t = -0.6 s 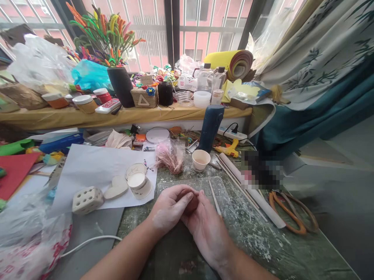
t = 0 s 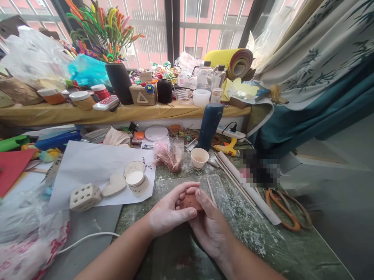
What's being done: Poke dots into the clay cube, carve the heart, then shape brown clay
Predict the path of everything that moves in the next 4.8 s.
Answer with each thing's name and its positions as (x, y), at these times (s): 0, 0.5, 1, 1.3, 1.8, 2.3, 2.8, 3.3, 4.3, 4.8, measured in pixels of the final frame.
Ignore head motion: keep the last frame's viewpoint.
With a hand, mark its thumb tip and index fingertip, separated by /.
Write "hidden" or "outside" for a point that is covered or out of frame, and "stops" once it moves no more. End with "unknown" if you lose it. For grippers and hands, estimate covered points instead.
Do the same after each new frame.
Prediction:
brown clay lump: (191, 204) (190, 198) (192, 198) (190, 200) (190, 197) (190, 198) (191, 198) (189, 200) (194, 196) (210, 200)
left hand: (197, 212)/(199, 186) (202, 201)/(201, 186) (195, 203)/(196, 183) (190, 201)/(195, 185) (191, 201)/(193, 185) (188, 202)/(193, 185) (186, 205)/(193, 182) (188, 204)/(192, 185) (181, 201)/(191, 179) (166, 182)/(165, 182)
right hand: (197, 190)/(190, 191) (195, 191)/(190, 191) (200, 184)/(190, 190) (199, 188)/(186, 189) (189, 194)/(186, 191) (196, 187)/(186, 189) (201, 186)/(190, 187) (188, 207)/(186, 190) (204, 185)/(192, 186) (215, 178)/(207, 191)

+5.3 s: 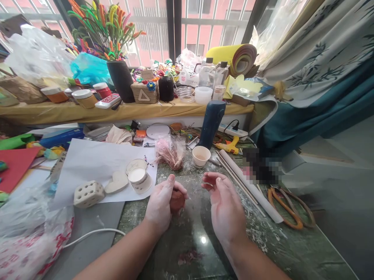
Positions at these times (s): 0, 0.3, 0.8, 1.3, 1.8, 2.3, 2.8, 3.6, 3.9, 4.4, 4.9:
brown clay lump: (176, 201) (187, 204) (209, 194) (215, 201) (174, 209) (179, 211) (185, 204) (193, 195) (195, 199) (199, 207) (198, 189)
left hand: (176, 175)/(183, 194) (194, 199)/(193, 195) (173, 170)/(178, 175) (169, 168)/(173, 175) (170, 170)/(173, 180) (171, 170)/(173, 179) (171, 170)/(174, 179) (180, 184)/(181, 178) (179, 176)/(178, 187) (192, 214)/(201, 194) (160, 168)/(184, 172)
right hand: (217, 179)/(208, 176) (198, 182)/(183, 188) (212, 174)/(213, 188) (200, 201)/(192, 196) (189, 174)/(204, 206) (185, 173)/(198, 197) (182, 203)/(182, 186) (202, 178)/(193, 187) (204, 185)/(196, 182) (206, 181)/(198, 185) (200, 188)/(193, 182)

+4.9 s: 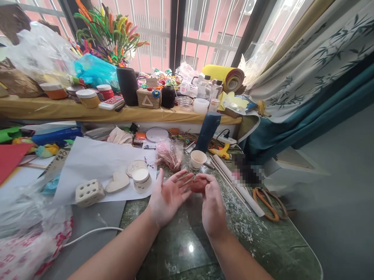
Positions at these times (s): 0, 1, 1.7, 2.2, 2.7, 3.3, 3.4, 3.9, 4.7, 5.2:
brown clay lump: (199, 185) (209, 195) (173, 200) (196, 196) (215, 178) (171, 182) (194, 200) (234, 184) (214, 192) (217, 173)
left hand: (165, 167)/(186, 172) (171, 185)/(185, 175) (173, 170)/(177, 187) (155, 168)/(183, 165) (159, 166)/(180, 166) (188, 185)/(181, 172) (201, 209)/(197, 179) (162, 165)/(173, 168) (187, 182)/(191, 171) (162, 164)/(176, 166)
right hand: (202, 183)/(194, 180) (213, 173)/(211, 188) (195, 190)/(195, 180) (200, 179)/(192, 185) (210, 189)/(213, 174) (196, 180)/(186, 184) (200, 178)/(188, 182) (240, 178)/(234, 180) (220, 172)/(216, 185) (208, 189)/(212, 168)

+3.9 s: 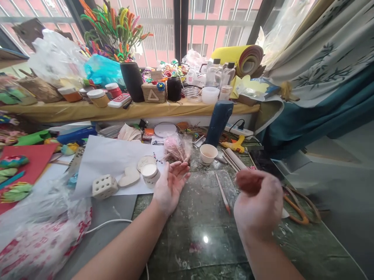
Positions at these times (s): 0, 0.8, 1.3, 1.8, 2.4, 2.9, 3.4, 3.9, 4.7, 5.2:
brown clay lump: (249, 182) (225, 189) (228, 169) (186, 184) (274, 174) (176, 183) (263, 183) (230, 190) (189, 199) (192, 198)
left hand: (169, 161)/(180, 163) (194, 179)/(199, 166) (168, 160)/(184, 161) (204, 188)/(196, 177) (167, 160)/(179, 161) (193, 176)/(190, 176) (182, 168)/(191, 168) (193, 176)/(192, 182) (174, 169)/(189, 169) (163, 165)/(176, 171)
right hand: (256, 175)/(249, 177) (232, 167)/(228, 181) (218, 187)/(222, 164) (205, 177)/(192, 179) (278, 178)/(267, 167) (207, 180)/(193, 178) (241, 184)/(240, 174) (204, 183)/(192, 183) (184, 203)/(190, 177) (188, 202)/(187, 184)

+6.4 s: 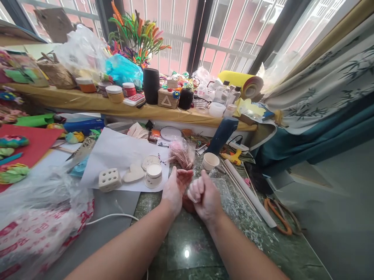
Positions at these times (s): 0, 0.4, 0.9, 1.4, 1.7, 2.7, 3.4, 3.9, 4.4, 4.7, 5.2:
brown clay lump: (189, 204) (195, 201) (195, 201) (192, 202) (192, 203) (187, 204) (223, 194) (228, 196) (189, 185) (205, 199) (281, 189)
left hand: (177, 166)/(186, 174) (193, 172)/(194, 178) (194, 170)/(195, 176) (184, 165)/(192, 175) (186, 166)/(192, 175) (182, 163)/(188, 172) (183, 163)/(187, 172) (183, 163)/(188, 171) (192, 165)/(193, 175) (215, 204)/(213, 185) (182, 161)/(189, 165)
right hand: (207, 169)/(208, 193) (245, 178)/(252, 191) (237, 174)/(242, 192) (197, 168)/(200, 191) (199, 176)/(202, 192) (182, 215)/(184, 188) (231, 183)/(219, 182) (236, 182)/(227, 191) (215, 187)/(212, 177) (216, 184)/(200, 184) (272, 180)/(256, 181)

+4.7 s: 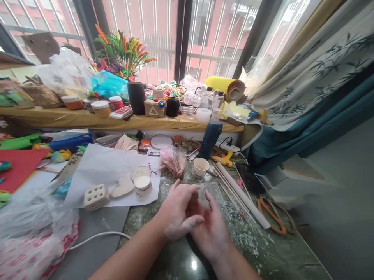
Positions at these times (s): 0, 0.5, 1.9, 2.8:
brown clay lump: (194, 208) (264, 191) (197, 186) (176, 198)
left hand: (203, 212)/(201, 193) (170, 170)/(178, 174) (163, 170)/(172, 175) (168, 172)/(173, 175)
right hand: (206, 190)/(189, 192) (256, 182)/(242, 184) (191, 195)/(193, 176) (176, 211)/(173, 186)

